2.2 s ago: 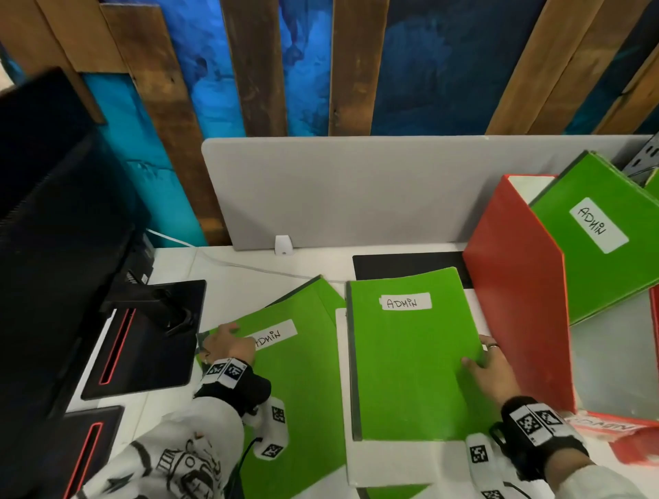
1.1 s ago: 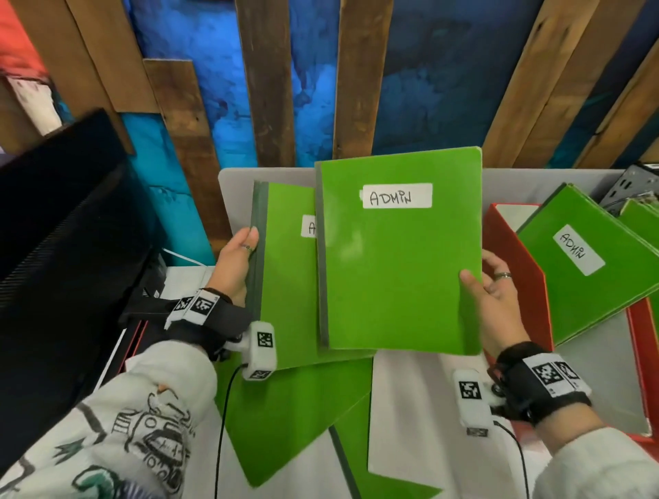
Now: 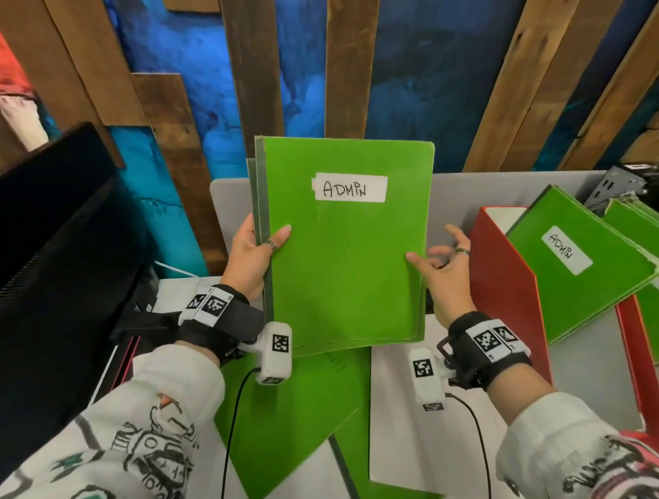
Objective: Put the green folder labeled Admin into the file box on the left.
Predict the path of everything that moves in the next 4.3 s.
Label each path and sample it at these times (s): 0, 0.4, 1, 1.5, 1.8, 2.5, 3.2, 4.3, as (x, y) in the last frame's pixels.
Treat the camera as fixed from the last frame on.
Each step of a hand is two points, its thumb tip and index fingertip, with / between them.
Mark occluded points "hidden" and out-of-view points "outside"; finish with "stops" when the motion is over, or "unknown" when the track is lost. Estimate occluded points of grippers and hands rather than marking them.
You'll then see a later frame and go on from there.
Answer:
green folder labeled Admin: (345, 245) (352, 276) (304, 268) (299, 257) (301, 258) (298, 254) (302, 252) (305, 253)
green folder labeled Admin: (357, 455) (357, 455) (357, 455) (357, 455) (357, 455) (357, 455) (451, 359) (492, 245)
white folder labeled HR9: (427, 422) (427, 422) (428, 404) (409, 405) (403, 404) (316, 419) (333, 391) (333, 391)
left hand: (287, 231)/(284, 207) (304, 269)/(295, 243) (268, 265)/(263, 254) (268, 249)/(259, 238) (271, 248)/(260, 236) (267, 245)/(258, 231) (275, 242)/(267, 231) (283, 240)/(272, 231)
right hand: (407, 256)/(443, 227) (399, 276)/(402, 256) (442, 373)/(466, 373) (449, 401)/(482, 372) (446, 403)/(470, 367) (369, 379)/(378, 360) (441, 363)/(450, 339) (521, 274)/(552, 250)

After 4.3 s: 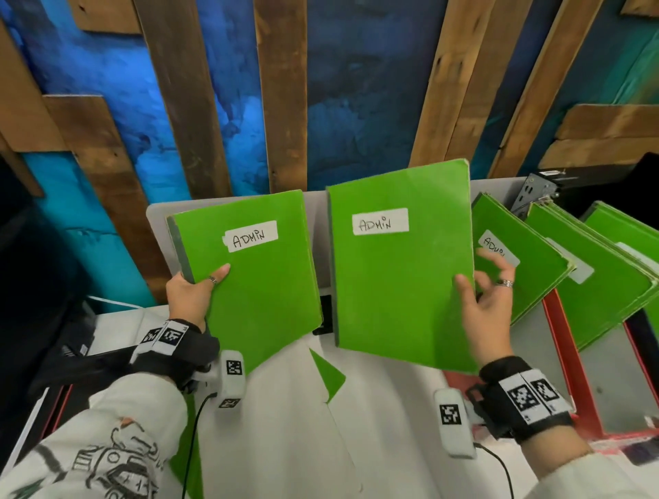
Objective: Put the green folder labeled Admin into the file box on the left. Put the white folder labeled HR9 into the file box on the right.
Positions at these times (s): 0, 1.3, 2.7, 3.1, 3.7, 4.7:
green folder labeled Admin: (404, 265) (342, 342) outside (561, 288) (515, 280) (504, 259)
white folder labeled HR9: (273, 427) (273, 427) (273, 427) (273, 427) (273, 427) (302, 427)
left hand: (227, 264)/(215, 255) (298, 316)/(307, 290) (498, 308)/(488, 279) (490, 320)/(485, 291) (489, 318)/(487, 291) (278, 356)/(287, 347)
right hand: (457, 280)/(479, 257) (398, 334)/(390, 309) outside (544, 278)/(556, 302) (516, 280)/(521, 292) (415, 282)/(412, 258)

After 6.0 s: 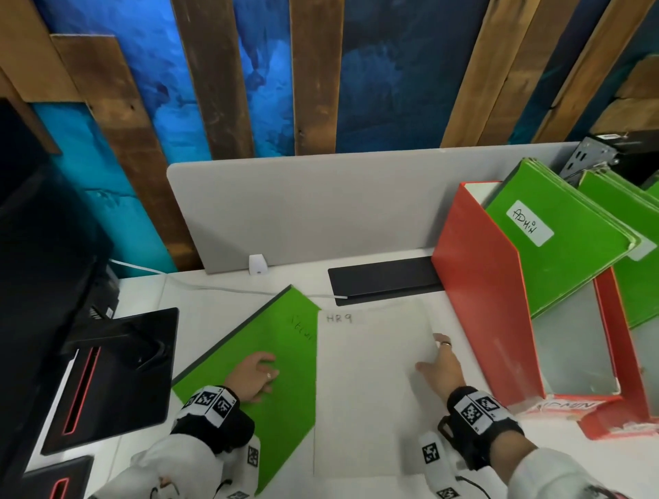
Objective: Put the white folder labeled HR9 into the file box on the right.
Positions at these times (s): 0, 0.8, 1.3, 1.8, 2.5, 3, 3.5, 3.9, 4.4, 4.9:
white folder labeled HR9: (373, 391) (390, 401) (385, 389) (418, 351) (511, 303) (619, 299) outside outside outside outside
green folder labeled Security: (263, 381) (284, 380) (296, 362) (312, 372) (381, 338) stops
left hand: (274, 372)/(276, 358) (268, 371)/(244, 342) (283, 349)/(271, 351) (292, 350)/(284, 325) (413, 268)/(418, 247) (507, 252)/(511, 229) (576, 246)/(564, 220) (630, 286)/(648, 222) (621, 284)/(651, 226) (618, 288)/(652, 225)
right hand: (423, 367)/(433, 340) (435, 389)/(439, 371) (432, 380)/(434, 381) (476, 351)/(486, 356) (580, 312)/(566, 307) outside outside outside outside outside

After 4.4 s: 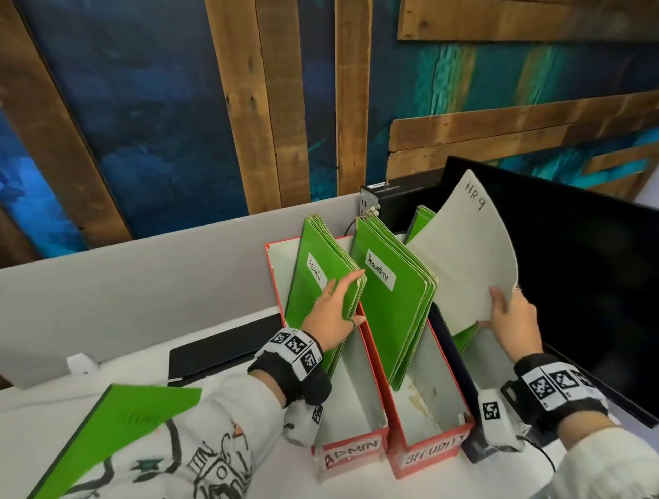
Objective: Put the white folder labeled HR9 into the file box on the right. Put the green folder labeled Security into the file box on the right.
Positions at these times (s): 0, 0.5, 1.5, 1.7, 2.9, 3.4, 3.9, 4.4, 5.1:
white folder labeled HR9: (465, 257) (446, 273) stops
green folder labeled Security: (113, 427) (113, 427) (113, 427) (113, 427) (88, 431) (125, 366) (265, 232) (433, 169) (387, 275)
left hand: (364, 319)/(366, 265) (361, 323)/(365, 264) (132, 369)/(124, 342) (90, 418)/(75, 395) (84, 391)/(87, 390) (128, 311)/(141, 306) (221, 270)/(202, 232) (323, 305)/(322, 267) (357, 310)/(360, 257)
right hand: (491, 288)/(494, 289) (459, 307)/(472, 304) (208, 344)/(195, 344) (185, 412)/(180, 408) (133, 440)/(152, 419) (180, 369)/(183, 340) (312, 277)/(311, 277) (464, 233)/(447, 240) (406, 293)/(417, 322)

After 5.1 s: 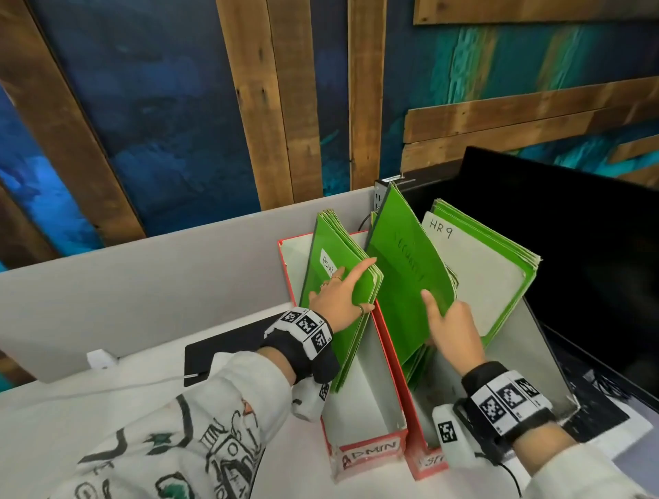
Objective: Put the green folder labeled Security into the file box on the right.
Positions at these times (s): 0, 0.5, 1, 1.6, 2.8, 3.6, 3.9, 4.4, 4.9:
green folder labeled Security: (407, 273) (391, 286) (399, 285) stops
left hand: (374, 309)/(376, 254) (335, 309)/(332, 255) (301, 320)/(287, 271) (300, 319)/(287, 274) (298, 319)/(293, 277) (296, 319)/(292, 279) (297, 319)/(293, 279) (296, 318)/(293, 278) (322, 306)/(295, 274)
right hand: (425, 291)/(437, 322) (406, 296)/(425, 259) (409, 283)/(438, 241) (356, 282)/(372, 252) (421, 297)/(442, 291) (471, 278)/(492, 271) (502, 290)/(539, 276) (490, 290)/(514, 281) (505, 264)/(542, 245)

